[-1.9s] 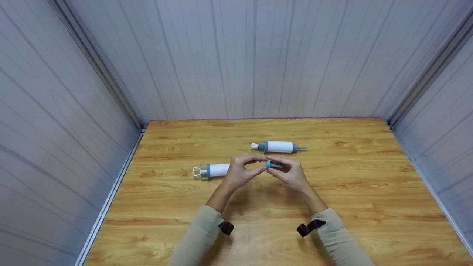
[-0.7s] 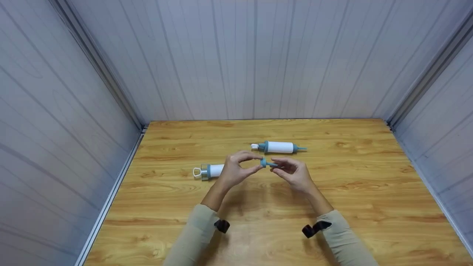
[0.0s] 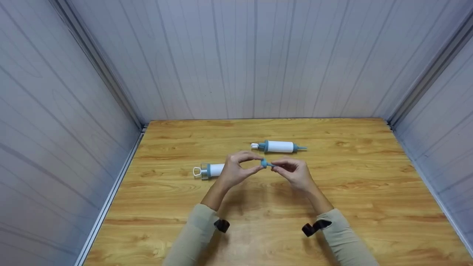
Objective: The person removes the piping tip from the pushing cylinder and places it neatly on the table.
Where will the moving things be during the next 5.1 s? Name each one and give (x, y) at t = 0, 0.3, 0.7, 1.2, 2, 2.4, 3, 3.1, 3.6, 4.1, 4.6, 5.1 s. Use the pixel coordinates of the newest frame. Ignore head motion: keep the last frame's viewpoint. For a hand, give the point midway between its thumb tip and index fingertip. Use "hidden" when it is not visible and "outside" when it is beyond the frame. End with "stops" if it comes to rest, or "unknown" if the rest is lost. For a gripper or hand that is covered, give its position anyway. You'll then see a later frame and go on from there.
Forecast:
narrow blue piping tip: (271, 165) (270, 165) (269, 165) (269, 165) (270, 164) (270, 164) (268, 165) (267, 165) (266, 165) (267, 163) (272, 159) (277, 153)
blue screw ring: (264, 163) (265, 164) (266, 164) (266, 164) (267, 163) (269, 163) (270, 163) (271, 163) (271, 163) (279, 161) (290, 158) (302, 153)
left hand: (261, 161) (261, 162) (262, 162) (262, 162) (263, 161) (265, 163) (263, 163) (263, 163) (261, 163) (260, 162) (266, 159) (270, 153)
right hand: (271, 164) (270, 165) (269, 165) (269, 164) (268, 162) (268, 164) (270, 163) (270, 163) (270, 163) (279, 160) (290, 157) (302, 153)

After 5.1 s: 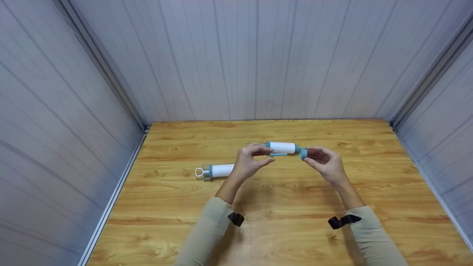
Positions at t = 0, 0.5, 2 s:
narrow blue piping tip: (279, 154) (283, 154) (278, 168)
blue screw ring: (304, 154) (310, 154) (310, 169)
left hand: (271, 154) (276, 153) (273, 168)
right hand: (304, 154) (310, 153) (310, 167)

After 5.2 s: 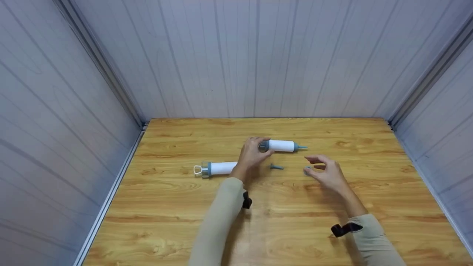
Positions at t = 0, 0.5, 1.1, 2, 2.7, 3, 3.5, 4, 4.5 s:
white and blue piping syringe with nozzle: (281, 146) (281, 146) (281, 149) (280, 150) (279, 152) (280, 152) (276, 148) (268, 144) (268, 144)
left hand: (269, 144) (269, 144) (268, 148) (267, 149) (265, 150) (266, 150) (261, 146) (254, 143) (253, 143)
right hand: (302, 162) (303, 162) (303, 159) (306, 155) (307, 154) (307, 153) (308, 150) (307, 148) (303, 148)

